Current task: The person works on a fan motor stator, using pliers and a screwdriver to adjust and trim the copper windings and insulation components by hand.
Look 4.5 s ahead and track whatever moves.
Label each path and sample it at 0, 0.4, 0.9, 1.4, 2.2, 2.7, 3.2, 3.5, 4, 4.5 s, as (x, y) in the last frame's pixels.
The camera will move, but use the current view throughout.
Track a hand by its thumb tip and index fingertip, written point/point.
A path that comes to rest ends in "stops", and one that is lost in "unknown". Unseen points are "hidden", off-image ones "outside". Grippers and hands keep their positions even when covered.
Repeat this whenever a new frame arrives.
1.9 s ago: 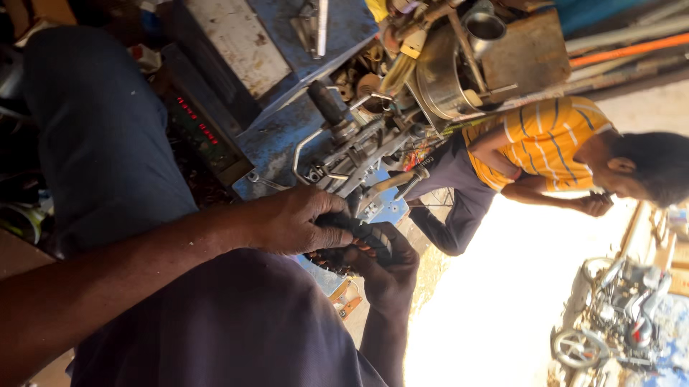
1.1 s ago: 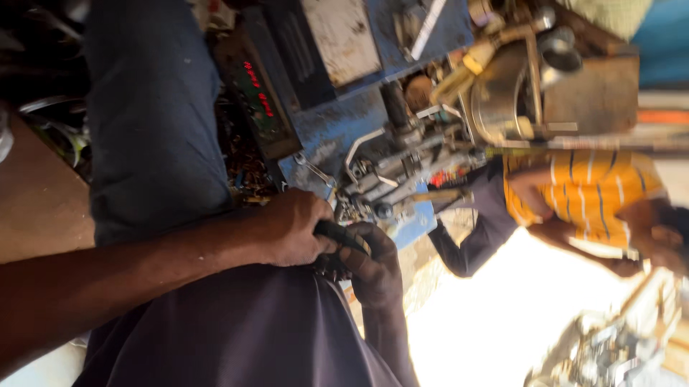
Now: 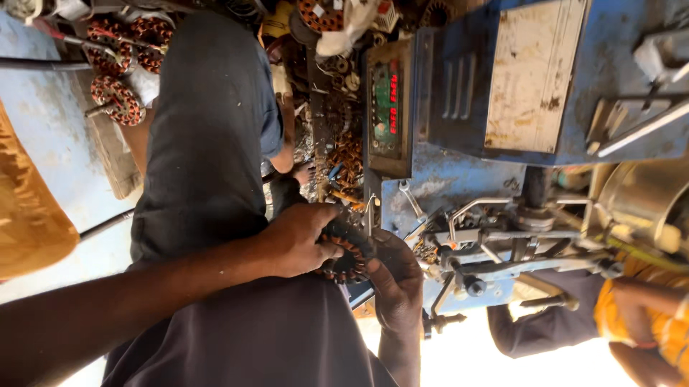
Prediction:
fan stator with copper windings and shaft: (344, 252) (250, 219) (212, 198) (174, 197) (205, 177) (193, 185) (195, 191) (197, 192) (202, 175) (217, 180)
left hand: (340, 254)/(338, 233) (247, 221)/(252, 197) (201, 192)/(212, 187) (186, 193)/(184, 193) (202, 182)/(212, 168) (193, 184)/(205, 185) (191, 190)/(197, 182) (188, 193)/(198, 185) (196, 181)/(206, 175) (227, 187)/(243, 172)
right hand: (373, 265)/(378, 234) (285, 224)/(300, 204) (184, 181)/(223, 163) (158, 200)/(197, 175) (198, 186)/(216, 183) (182, 195)/(201, 185) (188, 196)/(198, 191) (187, 194)/(196, 190) (195, 187)/(212, 180) (211, 186)/(228, 185)

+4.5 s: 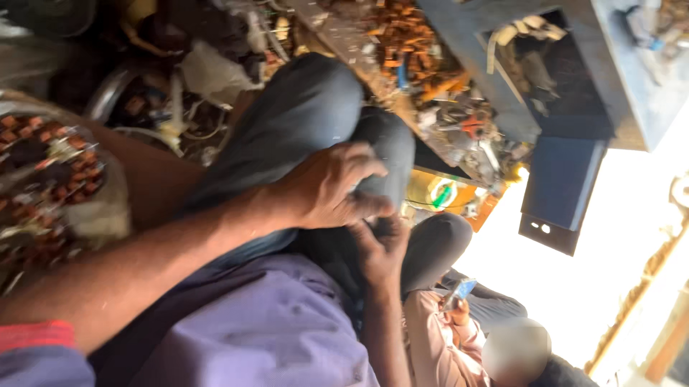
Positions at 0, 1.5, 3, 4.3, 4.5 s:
fan stator with copper windings and shaft: (361, 213) (342, 213) (353, 209) (357, 185) (350, 187)
blue-handled screwdriver: (644, 30) hidden (347, 156) (400, 231) (361, 245)
left hand: (384, 214)/(373, 175) (356, 166)/(355, 164) (362, 179)/(370, 166) (375, 215)/(384, 204) (365, 227)/(367, 217)
right hand: (346, 218)/(358, 200) (649, 81)/(658, 61) (358, 215)/(373, 196) (362, 210)/(369, 197) (362, 208)/(368, 184)

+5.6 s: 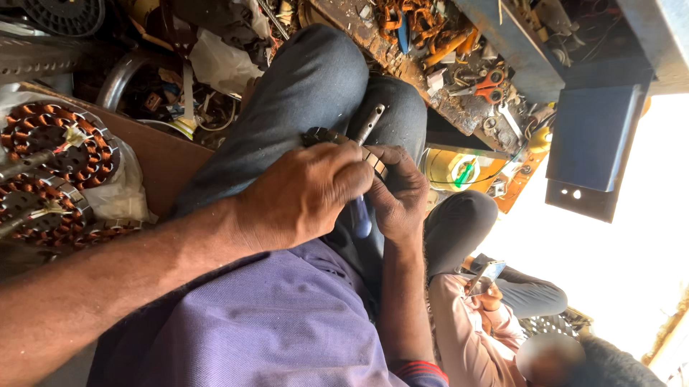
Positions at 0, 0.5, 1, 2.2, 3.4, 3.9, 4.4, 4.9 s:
fan stator with copper windings and shaft: (347, 157) (341, 179) (372, 168) (335, 161) (331, 160) (334, 161) (339, 164) (339, 164)
blue-handled screwdriver: (360, 210) (388, 72) (430, 172) (449, 12) (451, 13) (458, 70) (445, 94) (424, 224)
small pale insulation strip: hidden hidden hidden hidden hidden hidden (401, 92) (368, 123)
left hand: (358, 184)/(365, 176) (375, 121)/(369, 121) (398, 171)/(394, 152) (386, 146)/(367, 127) (384, 141)/(364, 129) (385, 132)/(367, 120) (399, 107)/(407, 74) (365, 120)/(366, 112)
right hand: (362, 174)/(366, 151) (354, 190)/(354, 168) (420, 167)/(419, 153) (442, 4)/(450, 19) (440, 12)/(445, 29) (495, 31)/(481, 36) (440, 91)/(438, 93) (425, 217)/(412, 215)

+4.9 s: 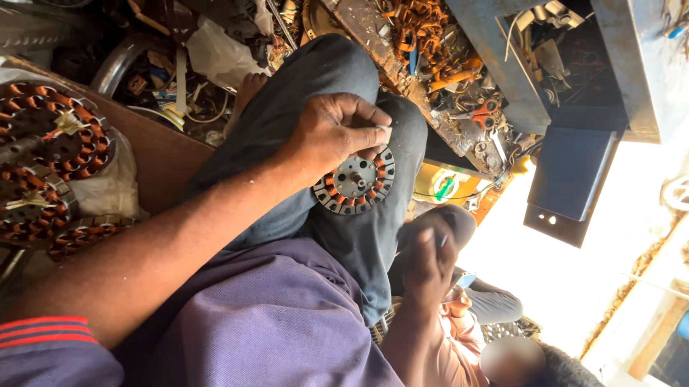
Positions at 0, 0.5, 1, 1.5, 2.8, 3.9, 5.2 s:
blue-handled screwdriver: (439, 239) (405, 215) (426, 136) (443, 73) stops
orange-handled scissors: (480, 113) (480, 113) (480, 110) (480, 106) (350, 215) (329, 212) (339, 209)
small pale insulation strip: (386, 135) (379, 148) (354, 146) (355, 142) (359, 158) (336, 164) (346, 160)
left hand: (385, 132)/(386, 124) (375, 152)/(377, 145) (351, 145)/(353, 142) (351, 144)/(353, 140) (352, 160)/(349, 135) (335, 168)/(328, 147) (339, 159)/(340, 151)
right hand: (427, 230)/(414, 227) (395, 238)/(396, 226) (464, 98)/(467, 94) (494, 109)/(494, 95) (370, 239)/(360, 179) (317, 240)/(322, 202) (325, 231)/(338, 185)

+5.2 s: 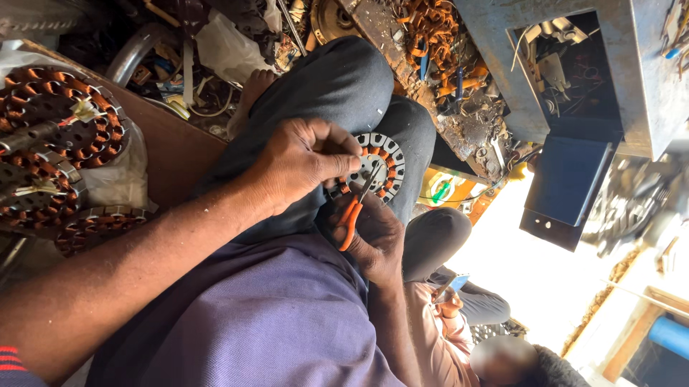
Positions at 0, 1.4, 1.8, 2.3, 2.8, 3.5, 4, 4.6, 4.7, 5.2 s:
fan stator with copper windings and shaft: (365, 171) (365, 171) (365, 171) (365, 171) (365, 171) (365, 171) (361, 187) (367, 203) (374, 202) (368, 202)
orange-handled scissors: (353, 212) (344, 217) (348, 267) (360, 275) stops
small pale insulation strip: (363, 163) (358, 172) (362, 162) (372, 203) (369, 203) (362, 173) (365, 158) hidden hidden hidden
left hand: (356, 162)/(357, 154) (352, 176)/(344, 154) (356, 168)/(360, 162) (364, 200)/(375, 177) (369, 208)/(366, 188) (360, 181)/(364, 164) (362, 157)/(363, 153) (356, 172)/(367, 177) (358, 174)/(372, 175) (361, 208)/(359, 194)
right hand: (338, 233)/(352, 187) (326, 237)/(336, 196) (357, 294)/(351, 277) (377, 217)/(377, 203) (371, 213)/(372, 203) (370, 203)/(366, 189) (366, 190)/(389, 165) (368, 213)/(383, 192) (370, 216)/(385, 196) (373, 220)/(373, 196)

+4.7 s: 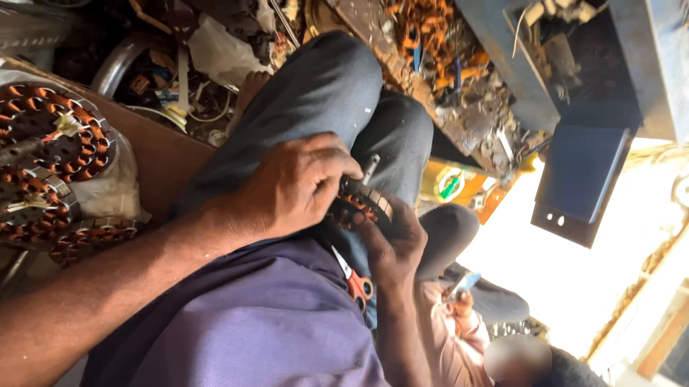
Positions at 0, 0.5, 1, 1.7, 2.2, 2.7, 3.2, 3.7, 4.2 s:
fan stator with copper windings and shaft: (358, 203) (357, 202) (357, 202) (349, 192) (353, 195) (350, 191) (355, 200) stops
left hand: (337, 175)/(351, 175) (349, 209)/(347, 194) (359, 199)/(360, 170) (348, 211)/(357, 195) (355, 218)/(355, 210) (357, 225)/(349, 218) (357, 212)/(364, 180) (357, 196)/(356, 187) (341, 221)/(364, 203)

